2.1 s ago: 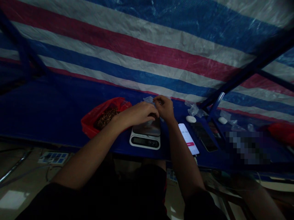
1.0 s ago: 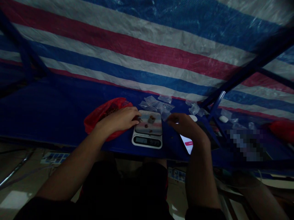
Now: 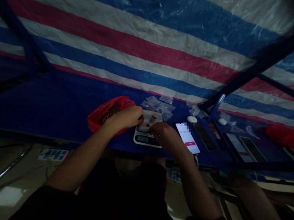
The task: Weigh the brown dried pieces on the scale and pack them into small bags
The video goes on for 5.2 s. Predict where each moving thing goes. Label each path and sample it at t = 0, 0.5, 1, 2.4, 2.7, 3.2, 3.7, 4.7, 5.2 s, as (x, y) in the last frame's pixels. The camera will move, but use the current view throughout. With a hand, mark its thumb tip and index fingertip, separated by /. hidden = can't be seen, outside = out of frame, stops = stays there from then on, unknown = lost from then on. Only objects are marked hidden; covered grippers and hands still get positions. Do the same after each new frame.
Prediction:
left hand: (142, 119)/(142, 123) (141, 121)/(141, 124) (136, 121)/(136, 123) (155, 115)/(159, 117) (150, 112)/(153, 114) (118, 121)/(120, 120) (119, 119)/(122, 121) (157, 115)/(159, 119) (157, 111)/(159, 114)
right hand: (152, 131)/(149, 132) (151, 127)/(146, 130) (152, 128)/(148, 131) (162, 108)/(162, 104) (164, 109)/(163, 106) (179, 137)/(174, 140) (155, 113)/(154, 112) (161, 100)/(160, 101) (161, 100)/(160, 101)

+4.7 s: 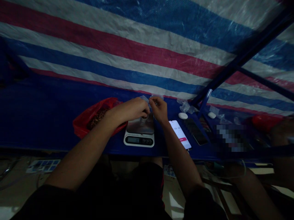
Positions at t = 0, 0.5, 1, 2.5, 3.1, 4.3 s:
left hand: (146, 115)/(149, 119) (145, 111)/(148, 114) (120, 123)/(122, 120) (111, 120)/(114, 122) (139, 112)/(143, 114) (145, 117)/(150, 117)

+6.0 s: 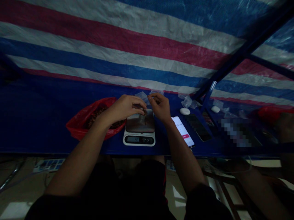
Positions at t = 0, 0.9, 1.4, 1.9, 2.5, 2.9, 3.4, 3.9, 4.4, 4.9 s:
left hand: (144, 111)/(147, 110) (147, 112)/(151, 109) (138, 106)/(140, 107) (136, 110)/(139, 111) (143, 111)/(145, 110) (142, 111)/(144, 110) (136, 154)/(137, 155) (140, 106)/(143, 108) (141, 106)/(146, 105) (139, 108)/(144, 106)
right hand: (147, 96)/(148, 99) (147, 96)/(148, 99) (146, 108)/(149, 111) (147, 123)/(146, 124) (150, 109)/(150, 110) (146, 111)/(145, 113) (149, 103)/(149, 107) stops

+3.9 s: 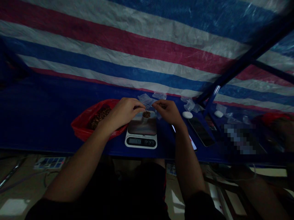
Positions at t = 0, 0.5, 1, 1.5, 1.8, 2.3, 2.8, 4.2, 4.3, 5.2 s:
left hand: (144, 108)/(147, 110) (144, 108)/(149, 107) (142, 109)/(147, 108) (128, 117)/(130, 119) (126, 122)/(128, 123) (138, 109)/(139, 110) (144, 108)/(146, 109) (116, 119)/(120, 121) (120, 117)/(124, 118) (145, 110)/(151, 110)
right hand: (152, 105)/(152, 108) (152, 104)/(152, 108) (152, 104)/(152, 108) (151, 106)/(152, 110) (149, 107)/(152, 115) (151, 103)/(152, 110) stops

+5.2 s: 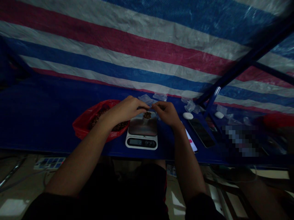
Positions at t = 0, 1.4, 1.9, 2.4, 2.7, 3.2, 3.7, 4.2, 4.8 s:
small clear plastic bag: hidden hidden hidden hidden hidden (159, 108) (159, 101) (151, 92) (147, 95)
left hand: (146, 111)/(152, 110) (147, 112)/(153, 113) (148, 113)/(153, 113) (145, 106)/(149, 106) (128, 116)/(133, 116) (119, 119)/(123, 118) (142, 104)/(147, 96) (150, 106)/(149, 92) (148, 108)/(148, 95)
right hand: (151, 105)/(152, 111) (151, 105)/(152, 112) (151, 105)/(152, 112) (152, 105)/(153, 111) (155, 104)/(155, 109) (159, 113)/(160, 105) (162, 101)/(162, 98) (149, 96)/(149, 92) (151, 98)/(151, 95)

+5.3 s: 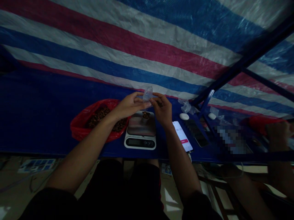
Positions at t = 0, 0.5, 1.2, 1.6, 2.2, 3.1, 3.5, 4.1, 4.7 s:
small clear plastic bag: (147, 95) (146, 97) (146, 99) (146, 102) (148, 103) (150, 106) (151, 108) stops
left hand: (150, 105)/(147, 96) (149, 108)/(147, 96) (149, 112)/(148, 96) (149, 115)/(147, 94) (151, 117)/(148, 96) (152, 121)/(151, 96) (151, 121)/(151, 99) (149, 123)/(154, 103) (145, 119)/(150, 103)
right hand: (150, 99)/(150, 94) (150, 100)/(150, 94) (149, 102)/(150, 96) (149, 105)/(150, 97) (150, 105)/(150, 99) (145, 114)/(146, 107) (145, 117)/(145, 109) (147, 122)/(144, 112) (146, 120)/(144, 110)

